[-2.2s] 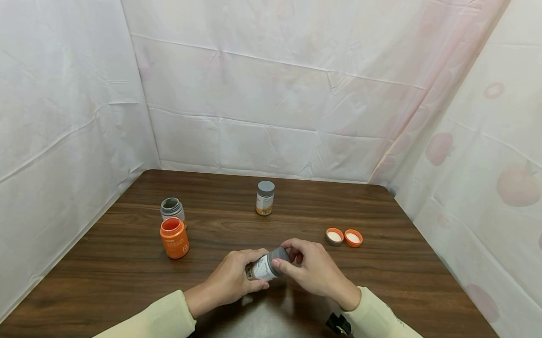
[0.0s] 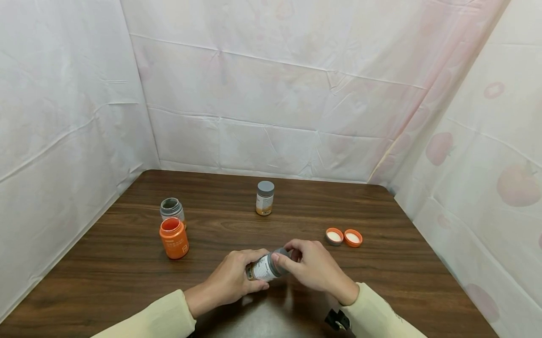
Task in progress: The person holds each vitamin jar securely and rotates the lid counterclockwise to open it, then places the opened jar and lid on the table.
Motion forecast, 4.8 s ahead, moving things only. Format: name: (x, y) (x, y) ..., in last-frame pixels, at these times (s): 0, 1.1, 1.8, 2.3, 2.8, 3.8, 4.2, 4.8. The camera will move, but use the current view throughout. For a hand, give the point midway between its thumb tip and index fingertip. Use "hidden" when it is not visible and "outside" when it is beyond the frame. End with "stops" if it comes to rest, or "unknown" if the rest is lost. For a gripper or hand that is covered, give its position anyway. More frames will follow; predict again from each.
gray vitamin jar with white label: (262, 269) (263, 268) (264, 267) (264, 265) (262, 261) (259, 259) stops
gray lid with orange inner rim: (280, 258) (283, 260) (290, 258) (293, 257) (297, 254) (303, 249) (307, 249) (321, 248)
left hand: (271, 275) (271, 275) (270, 274) (268, 272) (266, 269) (263, 266) stops
right hand: (276, 258) (277, 265) (284, 262) (288, 261) (293, 257) (300, 253) (305, 254) (323, 253)

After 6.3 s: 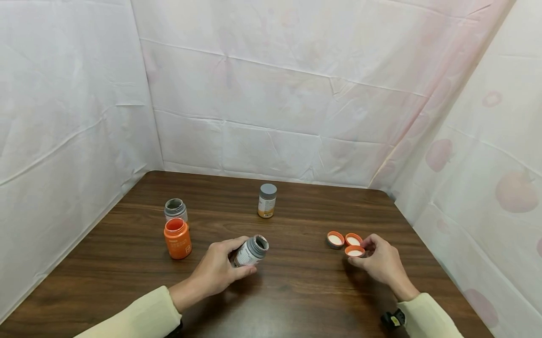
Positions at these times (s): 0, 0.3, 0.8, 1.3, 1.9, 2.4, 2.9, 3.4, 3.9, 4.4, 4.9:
gray vitamin jar with white label: (251, 252) (250, 250) (241, 241) (234, 232) (229, 224) (224, 215) (219, 211) (217, 210) (218, 212) stops
gray lid with orange inner rim: (355, 253) (358, 254) (359, 257) (360, 260) stops
left hand: (253, 256) (252, 254) (245, 245) (235, 236) (229, 228) (224, 218) (217, 212) (215, 211) (215, 215) (216, 215) (221, 200)
right hand: (355, 256) (359, 258) (360, 260) (362, 264) (364, 267) (363, 267) (348, 259) (324, 270) (319, 271) stops

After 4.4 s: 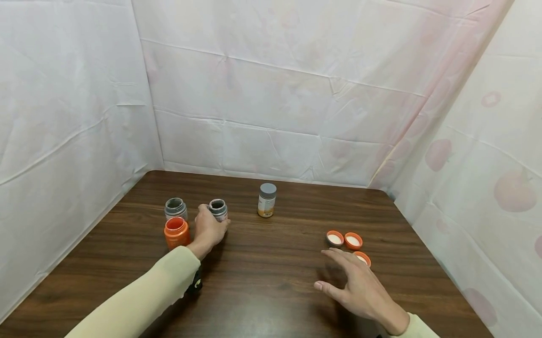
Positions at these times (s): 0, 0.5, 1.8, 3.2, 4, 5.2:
left hand: (216, 215) (221, 199) (257, 213) (262, 205) (262, 198) (265, 195)
right hand: (318, 269) (317, 266) (310, 263) (306, 266) stops

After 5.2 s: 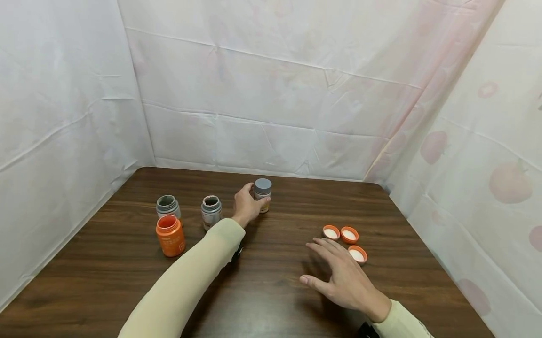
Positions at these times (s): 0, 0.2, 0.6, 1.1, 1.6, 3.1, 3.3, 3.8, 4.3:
gray vitamin jar with white and yellow label: (263, 199) (262, 200) (261, 198) (261, 198) (260, 204) (259, 225) (260, 230) (259, 241) (257, 250)
gray screw lid: (263, 185) (263, 185) (261, 183) (260, 182) (260, 188) (263, 208) (264, 213) (265, 223) (265, 234)
left hand: (260, 191) (261, 191) (261, 191) (260, 189) (260, 195) (262, 217) (263, 222) (264, 232) (265, 243)

